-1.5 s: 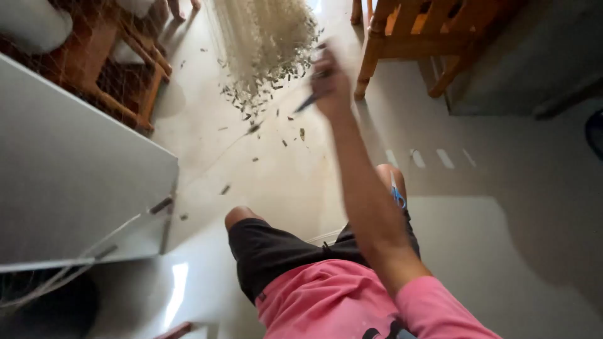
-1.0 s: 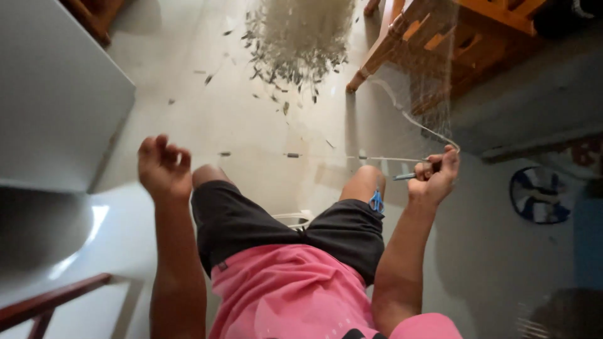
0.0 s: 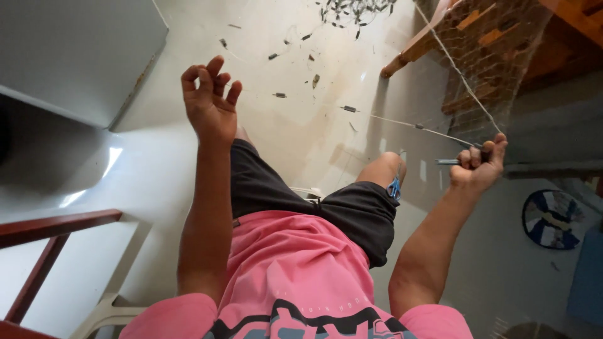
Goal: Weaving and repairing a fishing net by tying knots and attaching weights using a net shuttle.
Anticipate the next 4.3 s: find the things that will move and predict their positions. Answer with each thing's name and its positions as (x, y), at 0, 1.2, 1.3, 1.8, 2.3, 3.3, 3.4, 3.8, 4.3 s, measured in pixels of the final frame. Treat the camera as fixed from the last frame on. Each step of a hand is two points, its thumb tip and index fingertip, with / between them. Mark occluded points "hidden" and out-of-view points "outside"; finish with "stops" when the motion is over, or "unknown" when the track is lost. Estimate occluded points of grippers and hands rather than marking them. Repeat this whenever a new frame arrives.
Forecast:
blue net shuttle: (454, 161) (387, 168) (358, 184) (326, 138) (343, 164) (343, 177) (344, 177) (343, 178) (355, 175)
fishing net with weighted line: (350, 108) (355, 17) (358, 17) (370, 6) (342, 65) (344, 67) (346, 68) (338, 71) (347, 101)
left hand: (203, 72)/(202, 72) (248, 91)/(253, 86) (297, 117)/(319, 134) (270, 118)/(285, 104) (261, 108)/(274, 96) (250, 97)/(264, 88) (247, 97)/(262, 89) (272, 96)/(281, 86) (322, 118)/(337, 120)
right hand: (506, 142)/(500, 136) (401, 154)/(411, 151) (372, 154)/(385, 152) (373, 99)/(330, 83) (378, 133)/(374, 130) (354, 154)/(360, 148) (354, 154)/(361, 151) (350, 150)/(358, 147) (363, 144)/(368, 140)

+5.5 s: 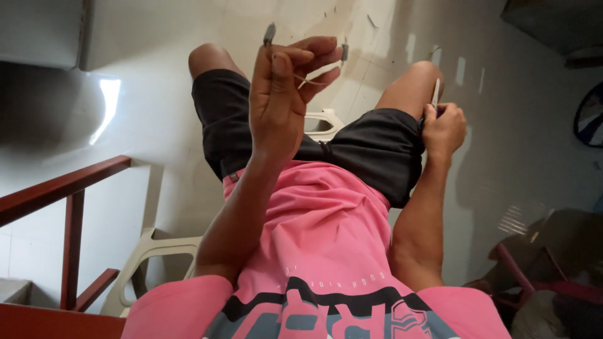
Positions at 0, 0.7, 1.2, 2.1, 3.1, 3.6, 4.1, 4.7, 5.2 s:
blue net shuttle: hidden hidden hidden hidden hidden hidden hidden (533, 100) (488, 58)
fishing net with weighted line: (311, 52) (304, 46) (311, 49) (321, 54) (333, 39) (267, 5) outside (376, 3) outside
blue-handled scissors: (434, 104) (382, 101) (366, 92) (374, 92) (361, 65) (448, 104) (425, 113) (434, 126) (434, 126)
left hand: (283, 61)/(307, 61) (279, 56)/(305, 52) (280, 56)/(308, 58) (298, 72)/(326, 72) (313, 60)/(346, 56) (239, 26)/(252, 6) (269, 37)/(282, 20) (401, 88)/(390, 61) (436, 92)/(418, 68)
right hand: (429, 105)/(439, 109) (372, 97)/(375, 86) (346, 87)/(354, 72) (372, 84)/(359, 77) (355, 75)/(364, 64) (464, 78)/(463, 75) (438, 89)/(445, 89) outside/(598, 36) (542, 48)/(483, 30)

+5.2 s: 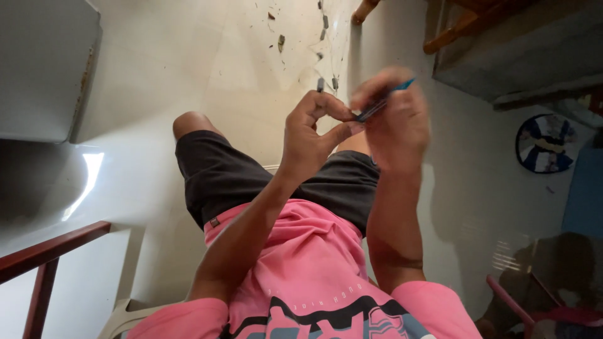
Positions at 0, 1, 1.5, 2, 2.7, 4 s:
blue net shuttle: (383, 100) (379, 99) (443, 98) (377, 137) (400, 139) (309, 100)
fishing net with weighted line: (326, 61) (308, 54) (284, 61) (276, 70) (270, 75) (256, 46)
left hand: (360, 126)/(345, 111) (360, 109)/(337, 98) (326, 127)/(302, 114) (317, 133)/(298, 124) (312, 134)/(293, 126) (236, 100)/(245, 88)
right hand: (407, 91)/(377, 84) (375, 96)/(359, 104) (456, 103)/(442, 84) (341, 132)/(344, 128) (373, 129)/(373, 129) (280, 81)/(277, 82)

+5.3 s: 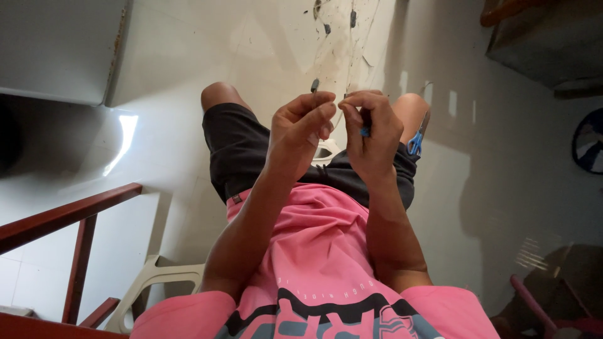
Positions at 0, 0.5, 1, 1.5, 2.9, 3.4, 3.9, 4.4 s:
blue net shuttle: (366, 124) (368, 110) (335, 96) (314, 102) (331, 125) (348, 104) (332, 163) (316, 223)
fishing net with weighted line: (337, 57) (324, 48) (321, 42) (316, 35) (323, 50) (318, 48) (306, 46) outside
left hand: (327, 109)/(332, 97) (313, 100)/(319, 97) (310, 100)/(316, 96) (320, 103)/(317, 105) (315, 101)/(320, 99) (317, 98)/(323, 100) (306, 97)/(311, 102) (298, 102)/(301, 121)
right hand: (350, 100)/(347, 102) (384, 117)/(350, 90) (340, 92)/(347, 89) (294, 129)/(289, 115) (332, 129)/(349, 107) (354, 108)/(354, 83) (405, 174)/(391, 154) (314, 213)/(283, 196)

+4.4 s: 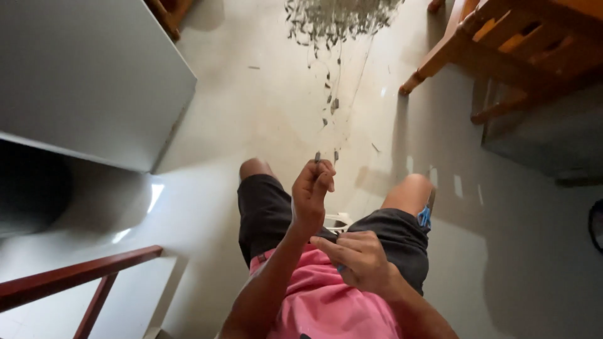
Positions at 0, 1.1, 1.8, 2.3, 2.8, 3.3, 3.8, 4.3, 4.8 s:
blue net shuttle: (340, 267) (333, 155) (365, 182) (389, 202) (364, 226) (338, 250) (325, 241) (329, 233) (347, 173)
fishing net with weighted line: (335, 42) (348, 68) (337, 91) (330, 115) (326, 121) (315, 122) (315, 124) (324, 123) (329, 124)
left hand: (327, 171)/(328, 185) (299, 163)/(314, 174) (298, 167)/(309, 167) (308, 173)/(318, 170) (305, 170)/(305, 169) (295, 173)/(293, 163) (307, 166)/(303, 149) (335, 160)/(322, 139) (309, 169)/(323, 140)
right hand: (339, 257)/(312, 243) (335, 151)/(339, 155) (366, 215)/(367, 198) (366, 191)/(363, 187) (354, 232)/(345, 225) (320, 271)/(308, 231) (316, 252)/(299, 216) (322, 247)/(308, 212) (351, 174)/(349, 170)

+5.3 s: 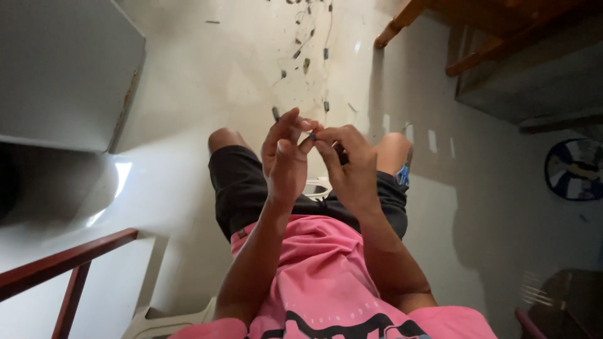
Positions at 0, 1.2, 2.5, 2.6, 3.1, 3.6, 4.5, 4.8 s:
blue net shuttle: (330, 146) (445, 101) (280, 175) (286, 169) (324, 129) (334, 134) (337, 149) (337, 153)
fishing net with weighted line: (303, 66) (282, 56) (286, 76) (282, 79) (294, 80) (283, 76) (290, 89) (287, 92)
left hand: (280, 142)/(294, 109) (250, 133)/(262, 101) (307, 148)/(275, 135) (297, 148)/(271, 137) (290, 140)/(278, 138) (297, 120)/(282, 121) (297, 119)/(280, 116) (291, 125)/(278, 123)
right hand: (319, 137)/(319, 135) (457, 113)/(449, 98) (272, 206)/(287, 186) (260, 265)/(267, 263) (310, 125)/(312, 122) (334, 131)/(321, 131) (391, 178)/(388, 174) (324, 151)/(328, 141)

